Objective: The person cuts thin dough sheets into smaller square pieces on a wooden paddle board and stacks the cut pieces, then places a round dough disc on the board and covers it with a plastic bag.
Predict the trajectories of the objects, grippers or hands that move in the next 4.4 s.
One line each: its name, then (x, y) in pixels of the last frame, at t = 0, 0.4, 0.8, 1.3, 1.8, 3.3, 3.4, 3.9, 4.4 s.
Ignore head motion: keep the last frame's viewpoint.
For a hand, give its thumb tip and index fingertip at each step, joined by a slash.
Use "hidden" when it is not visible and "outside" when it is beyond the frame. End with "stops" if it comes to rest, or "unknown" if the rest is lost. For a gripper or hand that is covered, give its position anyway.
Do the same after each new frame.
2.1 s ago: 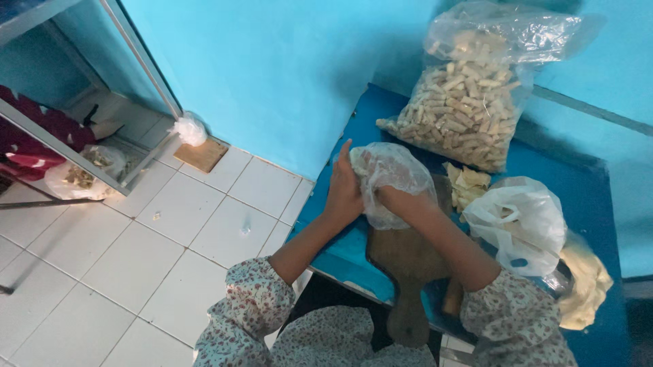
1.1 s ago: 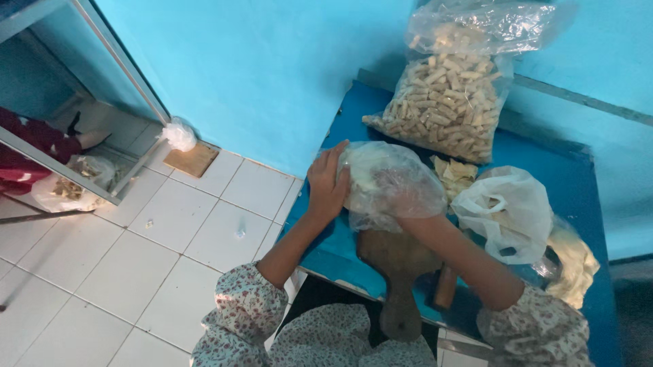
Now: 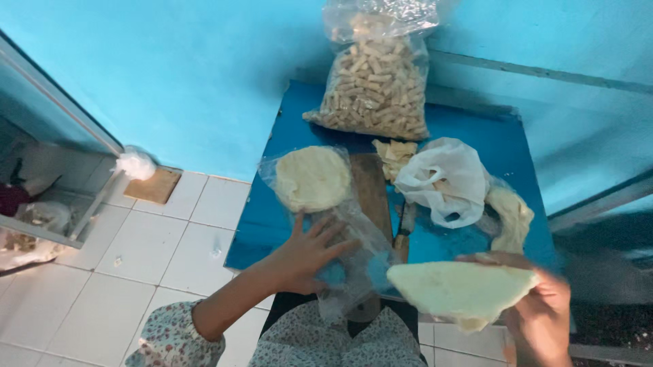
clear plastic bag of dough discs: (313, 180) (312, 176) (319, 175) (318, 169) (293, 149) (284, 137) stops
stack of round dough sheets: (461, 288) (499, 281) (497, 280) (483, 274) (441, 238) (343, 171) (346, 174) (341, 172) (322, 170)
single thin round dough sheet: hidden hidden hidden hidden hidden (344, 194) (340, 198) (340, 205) (333, 220)
left hand: (322, 284)/(358, 243) (287, 140)/(288, 129) (276, 189)/(271, 157) (293, 191)/(306, 155) (279, 124)/(282, 138) (321, 149)/(336, 157) (321, 149)/(335, 158) (317, 144)/(331, 152) (304, 136)/(315, 148)
right hand: (499, 284)/(486, 262) (529, 277)/(521, 258) (523, 284)/(518, 263) (504, 276)/(501, 257) (458, 235)/(450, 218) (378, 209)/(377, 206) (371, 218)/(366, 217) (350, 248)/(344, 241) (364, 251)/(367, 252)

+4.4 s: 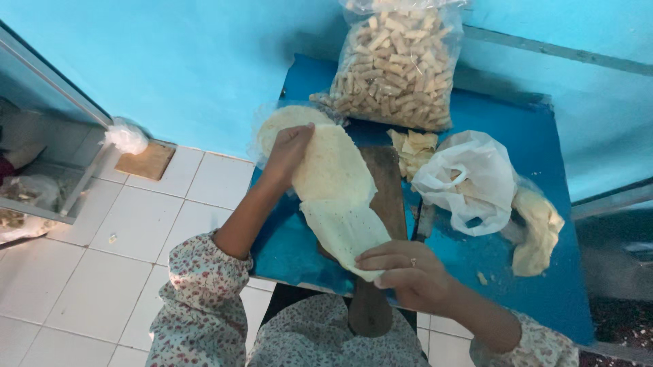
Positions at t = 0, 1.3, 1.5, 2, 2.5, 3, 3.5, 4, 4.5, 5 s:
stack of round dough sheets: (333, 167) (327, 159) (327, 159) (327, 159) (327, 159) (327, 159) (320, 164) (319, 144) (388, 159) (385, 164)
single thin round dough sheet: (347, 233) (411, 214) (393, 218) (385, 209) (392, 166) (372, 209) (371, 210) (371, 209) (371, 224) (371, 224)
left hand: (312, 124)/(324, 138) (394, 221)/(393, 198) (396, 219)/(392, 198) (375, 191)/(375, 188) (361, 173)/(369, 158) (348, 204)/(352, 198) (323, 146)/(309, 128) (293, 120)/(286, 113) (365, 172)/(357, 161) (369, 189)/(372, 182)
right hand: (382, 270)/(387, 276) (414, 187)/(420, 162) (408, 192)/(414, 169) (419, 206)/(421, 176) (418, 187)/(417, 177) (406, 250)/(388, 230) (379, 266)/(355, 230) (374, 262)/(356, 229) (370, 206)/(395, 169) (379, 204)/(407, 169)

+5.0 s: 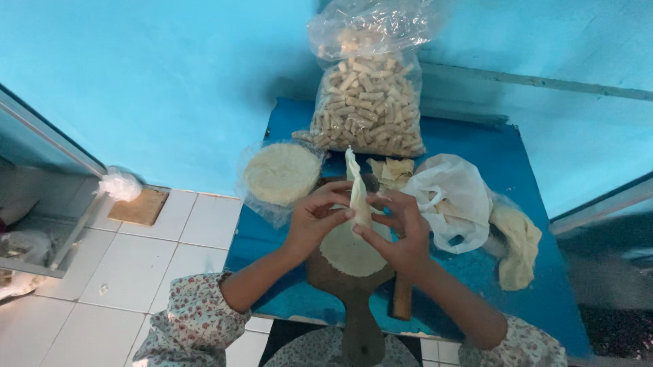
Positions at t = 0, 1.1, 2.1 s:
stack of round dough sheets: (357, 191) (343, 217) (343, 217)
left hand: (349, 215)/(351, 208) (141, 201)/(229, 120) (410, 176)/(431, 111)
right hand: (360, 229)/(381, 194) (448, 202)/(449, 134) (504, 230)/(380, 96)

